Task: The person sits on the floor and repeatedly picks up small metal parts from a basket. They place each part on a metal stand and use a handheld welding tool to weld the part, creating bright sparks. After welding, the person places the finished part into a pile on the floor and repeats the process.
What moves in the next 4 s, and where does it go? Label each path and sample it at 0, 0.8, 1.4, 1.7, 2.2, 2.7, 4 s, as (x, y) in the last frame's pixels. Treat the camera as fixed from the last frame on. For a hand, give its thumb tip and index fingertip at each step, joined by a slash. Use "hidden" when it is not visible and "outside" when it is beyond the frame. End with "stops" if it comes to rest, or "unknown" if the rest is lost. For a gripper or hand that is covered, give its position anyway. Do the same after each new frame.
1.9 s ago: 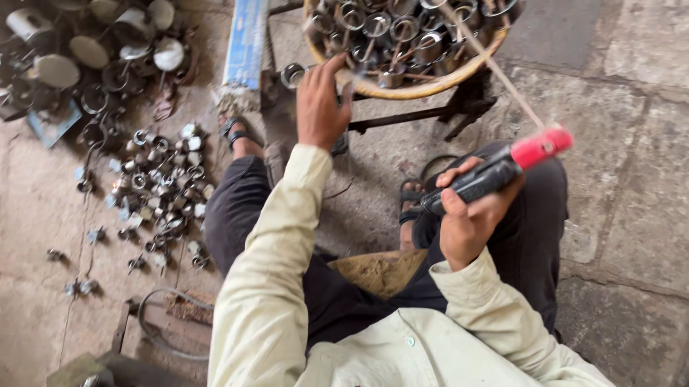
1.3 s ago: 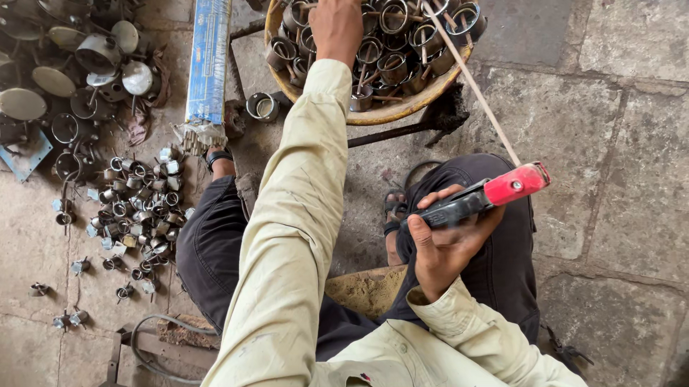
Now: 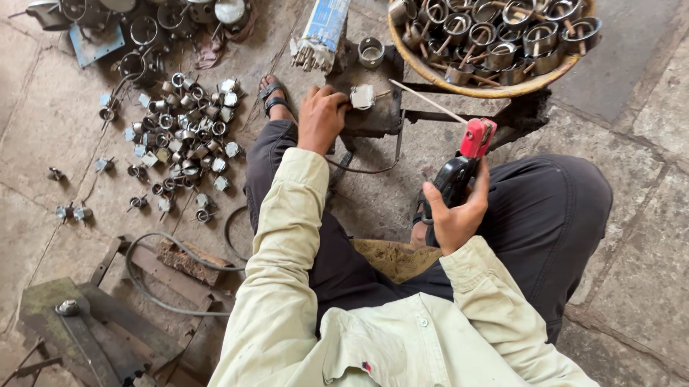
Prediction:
red and black welding electrode holder with rod: (465, 161) (457, 161) (454, 161) (450, 156) (442, 159) (445, 156) (446, 154)
right hand: (427, 186)/(478, 150) (423, 186)/(472, 149) (420, 187)/(468, 150) (417, 183)/(467, 148) (413, 185)/(459, 143) stops

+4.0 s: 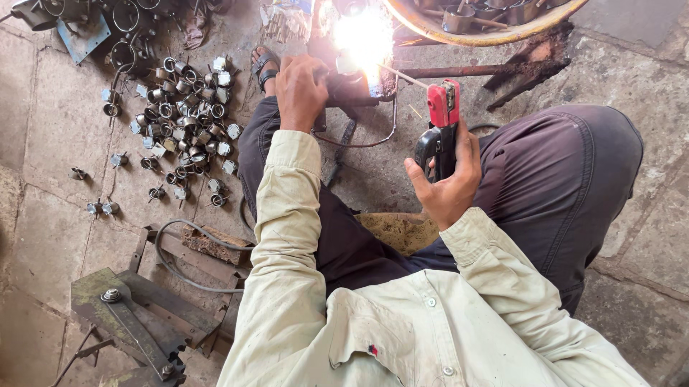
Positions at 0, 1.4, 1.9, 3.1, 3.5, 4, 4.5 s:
red and black welding electrode holder with rod: (442, 128) (462, 124) (455, 125) (450, 126) (457, 126) (451, 127) (449, 126)

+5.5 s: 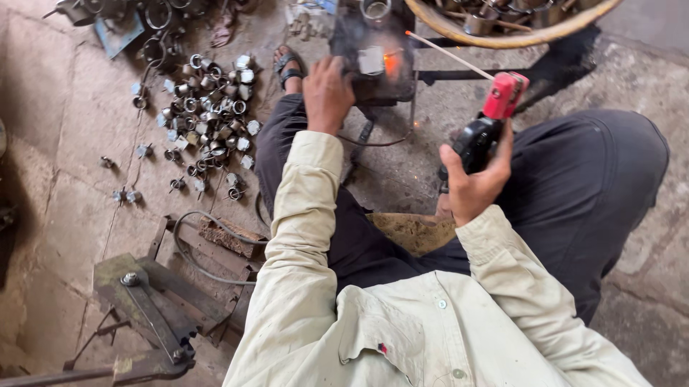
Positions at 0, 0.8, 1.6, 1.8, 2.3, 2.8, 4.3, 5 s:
red and black welding electrode holder with rod: (490, 123) (580, 148) (607, 134) (606, 133) (542, 139) (477, 140) (465, 144) (464, 143)
small metal cup with pin and plate: hidden hidden hidden hidden (386, 56) (379, 83) (378, 70) (376, 71)
left hand: (350, 76)/(346, 65) (301, 61)/(270, 38) outside outside (369, 58)/(364, 54) (360, 90)/(361, 85) (358, 83)/(358, 79) (357, 83)/(360, 81)
right hand: (445, 151)/(499, 110) (501, 154)/(606, 148) (532, 142)/(631, 131) (530, 143)/(628, 129) (480, 160)/(560, 126) (433, 167)/(494, 126) (432, 169)/(477, 124) (430, 166)/(477, 122)

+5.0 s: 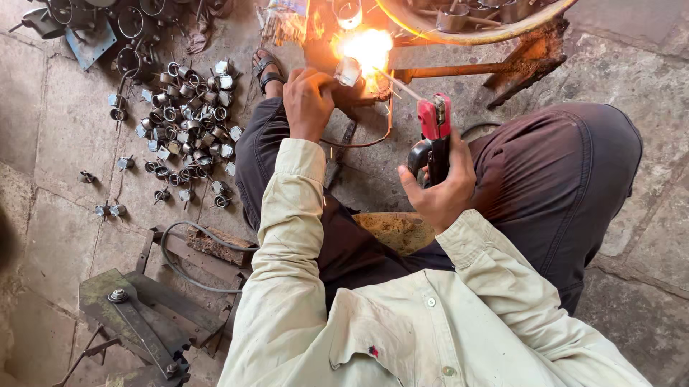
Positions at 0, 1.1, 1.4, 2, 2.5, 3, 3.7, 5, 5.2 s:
red and black welding electrode holder with rod: (434, 142) (452, 127) (454, 126) (461, 128) (448, 130) (444, 129) (451, 129) (522, 141) (575, 144)
left hand: (329, 85)/(332, 83) (333, 88)/(335, 85) (335, 92)/(335, 85) (328, 83)/(331, 81) (328, 87)/(332, 85) (331, 86)/(330, 82) (329, 84)/(331, 82) (240, 75)/(218, 64) (386, 58)/(388, 30)
right hand: (402, 167)/(445, 120) (418, 157)/(445, 124) (421, 155)/(443, 131) (425, 155)/(449, 130) (415, 159)/(445, 125) (411, 158)/(440, 124) (416, 157)/(447, 123) (464, 153)/(528, 126) (497, 147)/(588, 129)

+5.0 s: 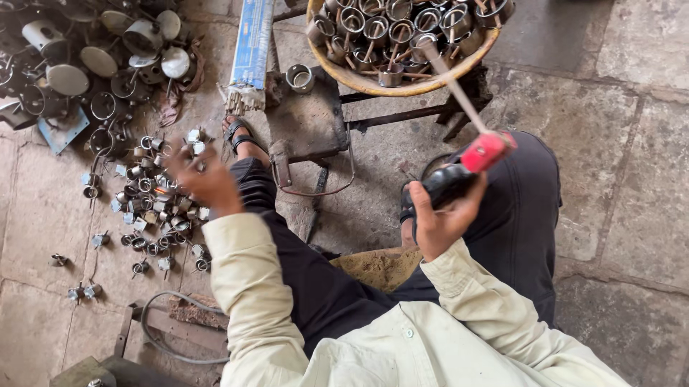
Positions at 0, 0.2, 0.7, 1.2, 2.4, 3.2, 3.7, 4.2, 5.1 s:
red and black welding electrode holder with rod: (463, 172) (504, 171) (497, 159) (486, 159) (401, 205) (446, 201) (413, 184) (411, 192) (405, 189)
left hand: (206, 144)/(183, 137) (336, 113)/(333, 90) (401, 55)/(417, 45) (406, 62)/(416, 49) (302, 137)/(295, 124) (299, 150)/(296, 140) (304, 147)/(299, 136) (308, 151)/(305, 141) (306, 157)/(305, 141)
right hand: (415, 189)/(466, 158) (441, 181)/(513, 157) (445, 173)/(504, 148) (439, 174)/(491, 145) (364, 227)/(405, 186) (408, 221)/(453, 181) (385, 218)/(410, 177) (386, 223)/(411, 178) (382, 220)/(408, 176)

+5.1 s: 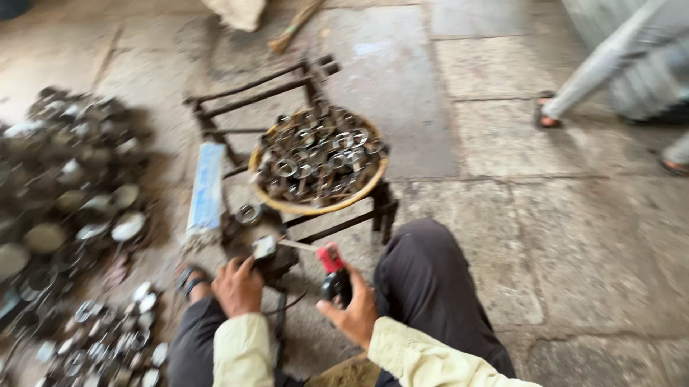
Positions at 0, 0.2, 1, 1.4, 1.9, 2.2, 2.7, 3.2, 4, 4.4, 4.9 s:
left hand: (253, 269)/(252, 256) (253, 274)/(255, 261) (241, 270)/(238, 264) (248, 268)/(247, 264) (250, 269)/(250, 262) (250, 268)/(250, 263) stops

